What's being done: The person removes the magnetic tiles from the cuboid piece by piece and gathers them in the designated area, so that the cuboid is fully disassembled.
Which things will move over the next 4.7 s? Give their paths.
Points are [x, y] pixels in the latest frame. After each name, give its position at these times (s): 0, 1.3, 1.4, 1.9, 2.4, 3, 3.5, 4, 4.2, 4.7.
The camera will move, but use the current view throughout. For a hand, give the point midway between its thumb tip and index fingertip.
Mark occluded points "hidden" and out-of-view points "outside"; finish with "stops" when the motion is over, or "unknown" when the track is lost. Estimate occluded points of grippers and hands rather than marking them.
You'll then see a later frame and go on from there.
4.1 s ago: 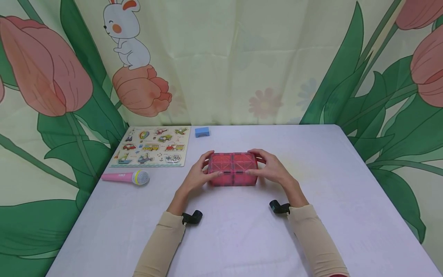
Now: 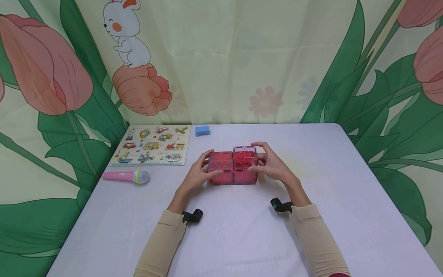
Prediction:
pink square magnetic tile: [245, 158] [260, 136] [260, 136] [264, 137] [268, 136] stops
right hand: [252, 157] [270, 133] [270, 133] [274, 135] [277, 136] [279, 137] [279, 138] [280, 137] [280, 136] [276, 133]

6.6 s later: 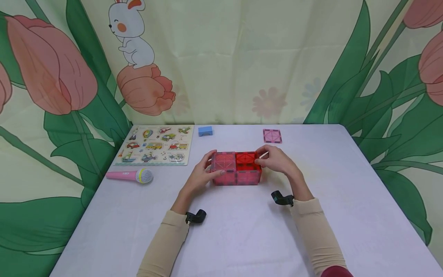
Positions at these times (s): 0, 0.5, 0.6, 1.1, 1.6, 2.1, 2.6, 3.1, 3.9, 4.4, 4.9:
red square magnetic tile: [259, 166] [260, 166] [260, 167] [262, 168] [263, 168] [265, 168] [265, 167] [267, 163] [273, 147] [280, 138] [290, 135]
right hand: [258, 157] [259, 158] [260, 158] [262, 159] [267, 163] [268, 165] [271, 167] [274, 163] [282, 148] [290, 138] [300, 135]

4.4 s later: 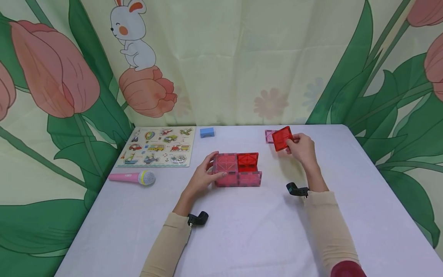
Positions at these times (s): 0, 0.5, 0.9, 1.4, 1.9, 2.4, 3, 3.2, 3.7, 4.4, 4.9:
red square magnetic tile: [282, 138] [292, 136] [297, 137] stops
right hand: [292, 139] [303, 136] [307, 136] [309, 137] [305, 139] [304, 140] [306, 138] [307, 137] [300, 136] [283, 137] [266, 147]

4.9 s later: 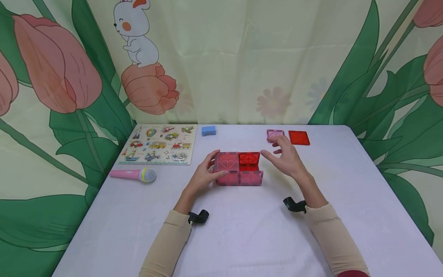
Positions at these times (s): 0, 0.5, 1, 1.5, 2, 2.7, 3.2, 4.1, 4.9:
pink square magnetic tile: [251, 178] [251, 178] [251, 178] [251, 179] [251, 180] [253, 180] [255, 179] [266, 163] [279, 138]
right hand: [268, 146] [256, 159] [251, 170] [254, 177] [256, 180] [260, 185] [263, 182] [273, 168] [287, 142]

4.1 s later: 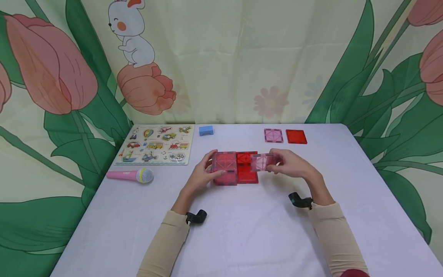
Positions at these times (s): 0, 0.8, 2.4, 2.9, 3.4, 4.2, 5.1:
pink square magnetic tile: [263, 162] [276, 137] [322, 134] [320, 136] stops
right hand: [270, 167] [284, 141] [331, 135] [331, 139] [330, 141] [326, 138] [313, 128]

